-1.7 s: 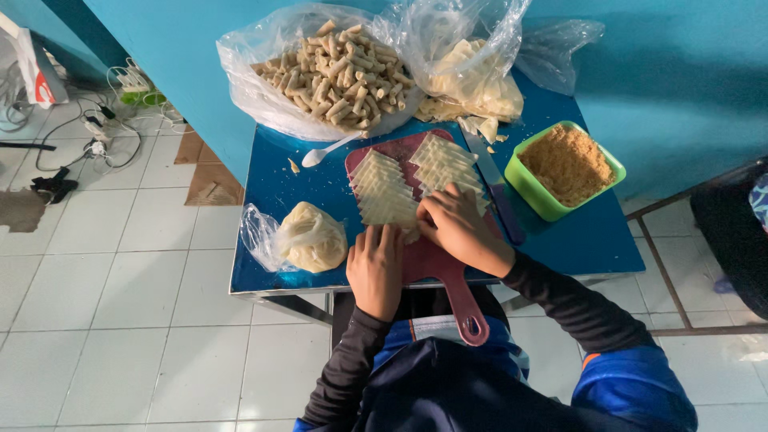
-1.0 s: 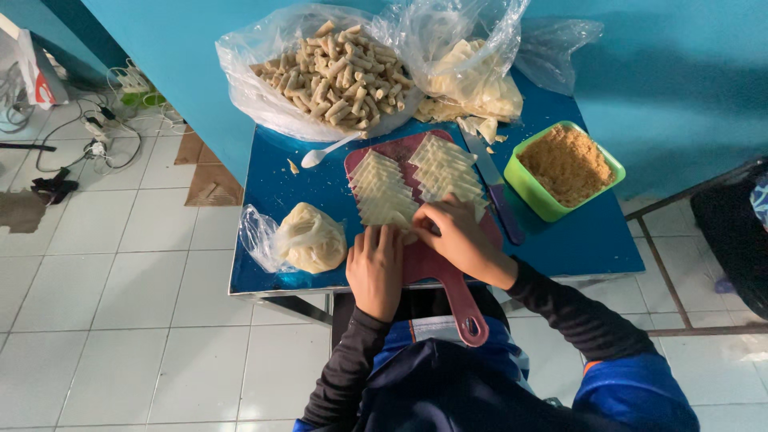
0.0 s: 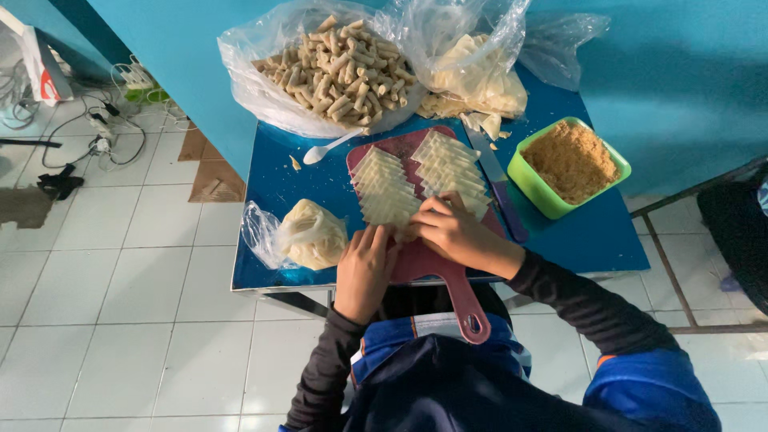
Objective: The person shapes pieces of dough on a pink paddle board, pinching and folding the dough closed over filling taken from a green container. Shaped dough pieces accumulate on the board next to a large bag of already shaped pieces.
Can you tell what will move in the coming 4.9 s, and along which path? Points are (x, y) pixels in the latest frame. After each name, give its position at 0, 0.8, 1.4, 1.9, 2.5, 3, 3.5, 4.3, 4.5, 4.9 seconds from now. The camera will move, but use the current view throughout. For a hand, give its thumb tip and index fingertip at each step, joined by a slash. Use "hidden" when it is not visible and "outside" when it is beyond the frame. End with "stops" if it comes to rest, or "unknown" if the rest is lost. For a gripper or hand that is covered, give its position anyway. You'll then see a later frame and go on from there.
left hand: (397, 247)/(392, 232) (395, 225)/(388, 220) (387, 238)/(394, 224) (391, 222)/(388, 221) (391, 226)/(389, 220) (391, 227)/(388, 221) (391, 220)/(386, 217) stops
right hand: (425, 240)/(415, 234) (407, 223)/(404, 215) (414, 226)/(412, 217) (413, 224)/(410, 213) (403, 225)/(406, 215) (401, 229)/(407, 219) (406, 226)/(406, 213) (408, 230)/(409, 216) (407, 232)/(407, 215) (413, 229)/(412, 221)

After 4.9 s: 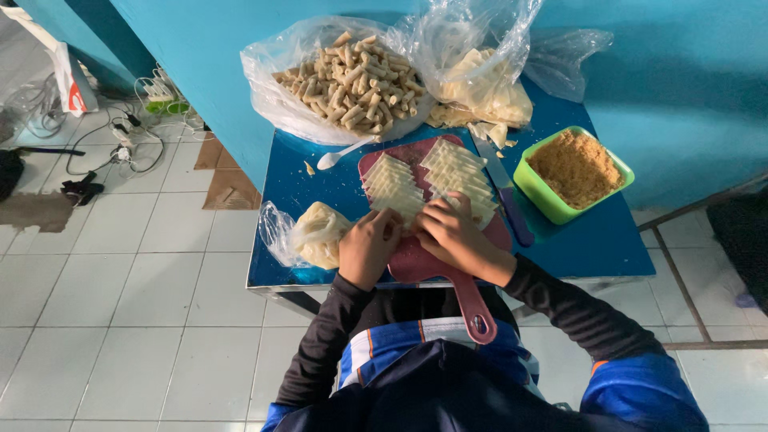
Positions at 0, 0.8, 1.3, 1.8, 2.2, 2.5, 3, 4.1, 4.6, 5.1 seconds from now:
left hand: (400, 225)/(397, 222) (403, 228)/(398, 225) (400, 228)/(396, 224) (401, 228)/(396, 224) (400, 227)/(396, 223) (400, 225)/(398, 224) (399, 232)/(399, 222) (396, 237)/(397, 222) (393, 235)/(388, 208) (403, 250)/(403, 243)
right hand: (421, 236)/(419, 228) (419, 236)/(415, 226) (426, 234)/(418, 224) (431, 231)/(416, 226) (422, 231)/(417, 219) (416, 231)/(417, 219) (416, 226)/(412, 216) (416, 226)/(411, 215) (416, 231)/(410, 218) (420, 217)/(426, 210)

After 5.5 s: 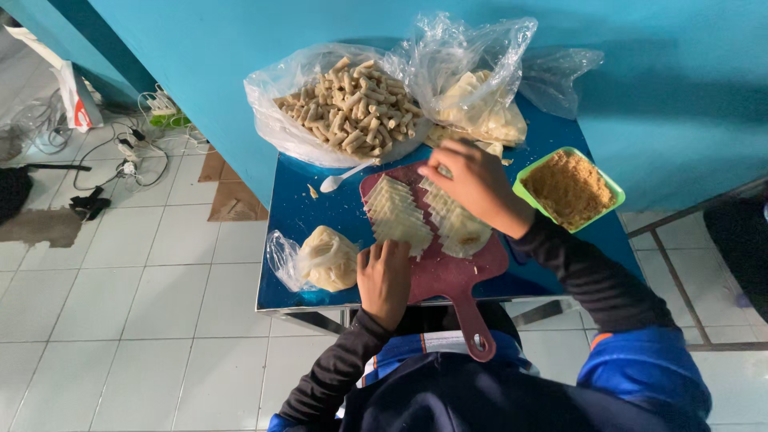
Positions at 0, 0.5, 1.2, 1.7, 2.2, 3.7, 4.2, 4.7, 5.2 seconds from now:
thin dough wrapper: (466, 240) (466, 240) (462, 247) (465, 247) (465, 244) (465, 252) (460, 254) stops
left hand: (404, 257)/(406, 248) (448, 251)/(437, 244) (445, 253)/(438, 244) (449, 248)/(440, 247) (461, 252)/(452, 236) (458, 256)/(453, 245) (447, 260)/(445, 247) (448, 270)/(457, 254) (453, 249)/(447, 240)
right hand: (428, 172)/(436, 169) (486, 235)/(493, 230) (481, 243)/(487, 235) (476, 242)/(485, 237) (475, 245)/(478, 234) (476, 258)/(471, 247) (479, 265)/(465, 253) (475, 267)/(464, 254) (464, 254)/(464, 245)

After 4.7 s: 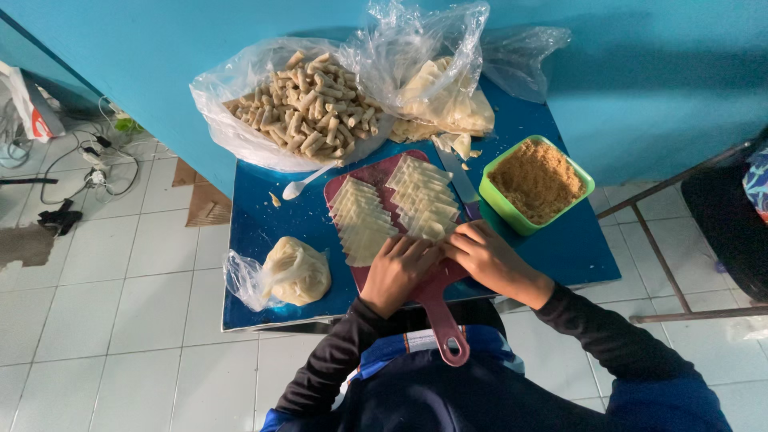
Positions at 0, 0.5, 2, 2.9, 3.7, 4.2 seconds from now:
thin dough wrapper: (442, 246) (437, 242) (437, 240) (436, 241) (433, 236) (449, 214)
left hand: (428, 263)/(436, 247) (431, 242)/(425, 234) (426, 240)/(426, 233) (423, 247)/(427, 230) (417, 257)/(424, 231) (430, 264)/(435, 238)
right hand: (455, 258)/(443, 246) (443, 246)/(443, 236) (449, 241)/(443, 226) (449, 241)/(443, 228) (446, 235)/(432, 212) (448, 213)/(449, 205)

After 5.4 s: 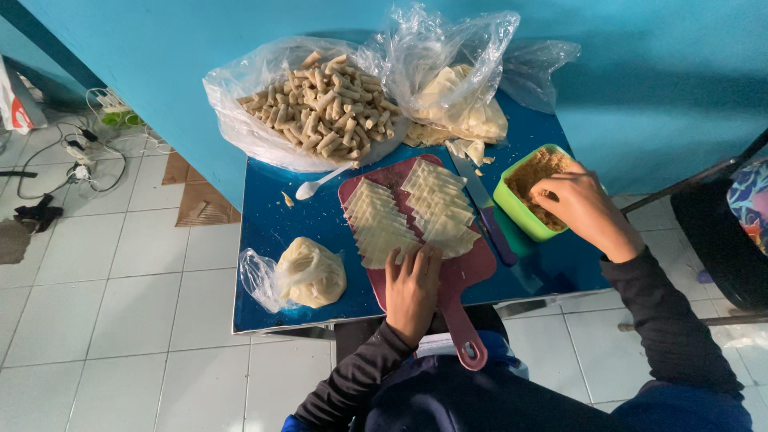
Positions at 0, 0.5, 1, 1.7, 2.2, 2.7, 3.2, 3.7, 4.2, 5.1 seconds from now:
left hand: (435, 279)/(437, 247) (432, 273)/(434, 250) (436, 280)/(441, 258) (444, 284)/(450, 256) (442, 275)/(446, 252) (445, 258)/(437, 253) (366, 270)/(361, 256) (384, 271)/(372, 258) (391, 263)/(374, 262) (385, 260)/(377, 263)
right hand: (536, 199)/(537, 194) (538, 193)/(539, 190) (442, 249)/(440, 243) (452, 243)/(447, 239) (501, 220)/(488, 213) (543, 221)/(539, 211) (540, 194)/(542, 194) (400, 260)/(388, 253) (403, 265)/(395, 253) (400, 254)/(398, 247)

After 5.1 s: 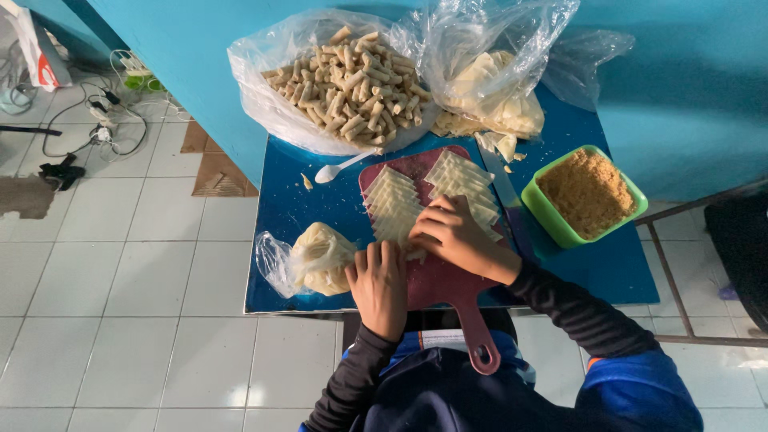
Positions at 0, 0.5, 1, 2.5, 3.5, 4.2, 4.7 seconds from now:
left hand: (399, 249)/(391, 252) (404, 254)/(394, 244) (409, 250)/(403, 243) (398, 266)/(400, 250) (398, 250)/(402, 237) (398, 254)/(398, 236) (395, 250)/(396, 235)
right hand: (414, 244)/(413, 237) (425, 244)/(417, 236) (432, 242)/(434, 235) (429, 264)/(418, 249) (422, 247)/(413, 235) (417, 242)/(409, 231) (412, 238)/(406, 229)

